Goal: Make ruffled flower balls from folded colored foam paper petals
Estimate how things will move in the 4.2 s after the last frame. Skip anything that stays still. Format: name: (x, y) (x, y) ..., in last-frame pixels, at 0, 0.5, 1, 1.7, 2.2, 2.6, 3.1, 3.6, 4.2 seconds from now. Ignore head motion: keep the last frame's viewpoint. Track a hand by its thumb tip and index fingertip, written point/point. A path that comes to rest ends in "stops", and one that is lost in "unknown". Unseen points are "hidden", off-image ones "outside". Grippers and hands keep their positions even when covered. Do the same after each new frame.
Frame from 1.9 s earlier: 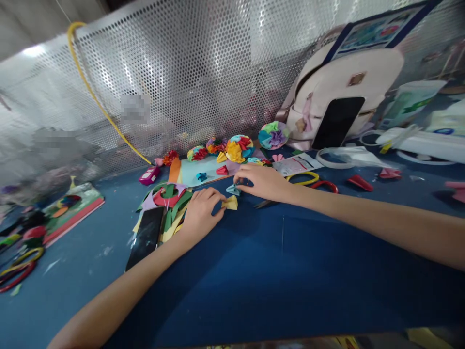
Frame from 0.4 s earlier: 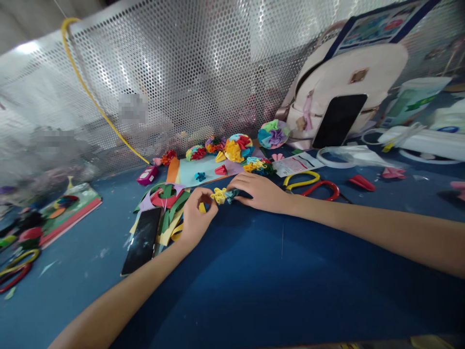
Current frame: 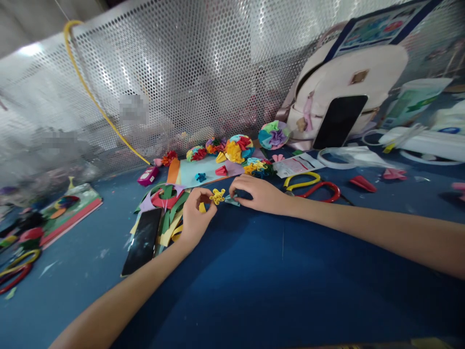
light blue folded paper cone: (232, 201) (236, 203) (237, 213) (234, 216) (234, 220) (234, 221) (237, 221) (236, 218) (236, 223)
yellow folded paper cone: (217, 197) (218, 197) (227, 203) (230, 207) (231, 210) stops
left hand: (211, 204)/(212, 197) (210, 204)/(212, 197) (220, 206)/(224, 204) (225, 209)/(228, 209) (226, 213)/(227, 213) (223, 218)/(225, 216) (224, 216)/(229, 215) (225, 213)/(229, 209) (231, 215)/(227, 214)
right hand: (236, 197)/(232, 198) (235, 197)/(235, 198) (234, 205)/(234, 202) (235, 207)/(232, 204) (234, 210)/(233, 212) (232, 211)/(231, 212) (235, 211)/(235, 210) stops

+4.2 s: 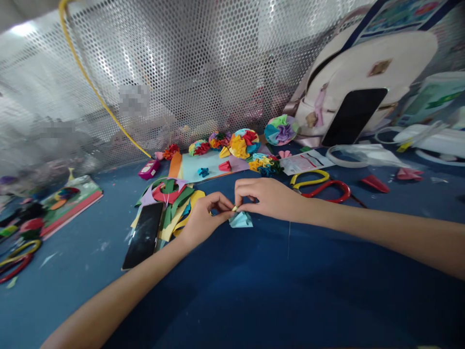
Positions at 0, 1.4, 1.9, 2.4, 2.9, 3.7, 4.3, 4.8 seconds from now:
left hand: (236, 212)/(232, 211) (228, 207)/(236, 208) (231, 210)/(231, 211) (232, 211)/(232, 210) (231, 211)/(231, 209) (232, 210)/(232, 210) (232, 209)/(233, 209) (240, 214)/(233, 210)

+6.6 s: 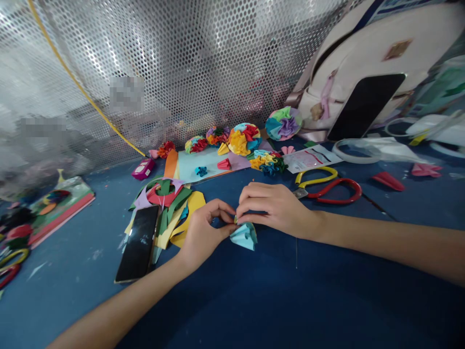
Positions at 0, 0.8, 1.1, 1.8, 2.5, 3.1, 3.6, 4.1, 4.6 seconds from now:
light blue folded paper cone: (244, 236) (242, 233) (243, 228) (242, 225) (244, 225) (244, 234) (245, 237) (244, 234) (243, 234)
left hand: (238, 227)/(233, 218) (236, 223)/(230, 213) (234, 214)/(235, 209) (228, 213)/(237, 220) (231, 217)/(233, 219) (236, 222)/(233, 228) stops
right hand: (237, 220)/(238, 217) (237, 217)/(239, 219) (238, 213)/(239, 215) (238, 210)/(240, 211) (236, 207)/(241, 209) (237, 215)/(242, 218) (237, 221)/(242, 220) (236, 216)/(234, 217) (235, 216)/(235, 215)

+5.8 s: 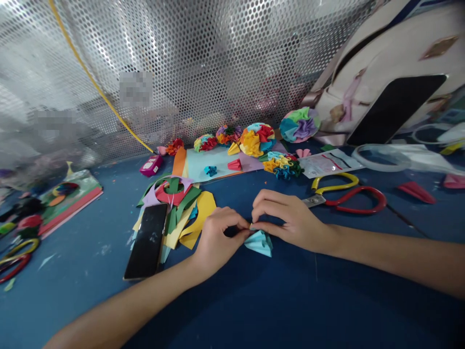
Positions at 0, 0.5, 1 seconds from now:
left hand: (250, 226)/(249, 236) (247, 224)/(250, 232) (249, 221)/(253, 225)
right hand: (250, 223)/(255, 222) (256, 224)/(259, 228) (259, 218)/(259, 226)

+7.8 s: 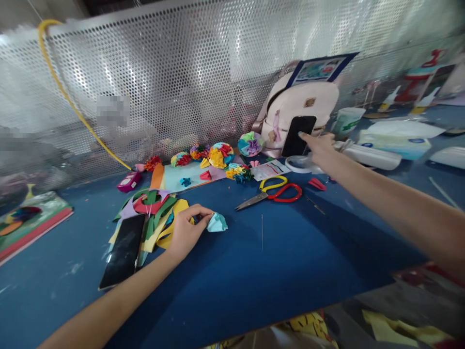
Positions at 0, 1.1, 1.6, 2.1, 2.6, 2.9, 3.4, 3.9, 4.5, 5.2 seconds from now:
light blue folded paper cone: (217, 223) (216, 225) (216, 225) (216, 223) (220, 227) (218, 228) (219, 229) (228, 212) (225, 212) (235, 219)
thin metal wire: (262, 232) (262, 232) (262, 232) (262, 232) (262, 232) (262, 232) (262, 232) (256, 223) (235, 205) hidden
left hand: (211, 215)/(215, 217) (210, 217)/(214, 219) (210, 216)/(214, 219) (210, 215)/(214, 218) (215, 216)/(220, 220) (212, 214)/(214, 219) (216, 216)/(219, 220) (225, 200)/(228, 207) (222, 199)/(225, 206) (230, 208)/(233, 211)

